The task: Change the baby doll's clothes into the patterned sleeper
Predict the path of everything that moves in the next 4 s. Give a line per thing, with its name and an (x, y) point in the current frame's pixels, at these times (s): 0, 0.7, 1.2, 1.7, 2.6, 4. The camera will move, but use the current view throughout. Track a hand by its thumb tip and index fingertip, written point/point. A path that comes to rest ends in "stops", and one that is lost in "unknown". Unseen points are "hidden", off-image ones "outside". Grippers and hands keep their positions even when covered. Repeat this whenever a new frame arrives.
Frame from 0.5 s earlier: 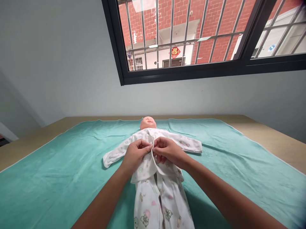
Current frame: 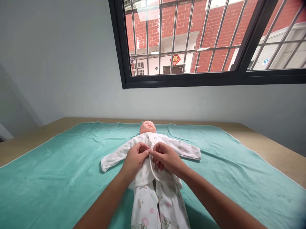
left hand: (152, 148)/(150, 150) (131, 146)/(133, 142) (112, 150)/(115, 154) (116, 159)/(114, 151) (115, 160)/(114, 152) unknown
right hand: (151, 149)/(155, 153) (176, 140)/(176, 141) (185, 147)/(183, 146) (195, 153)/(192, 149) stops

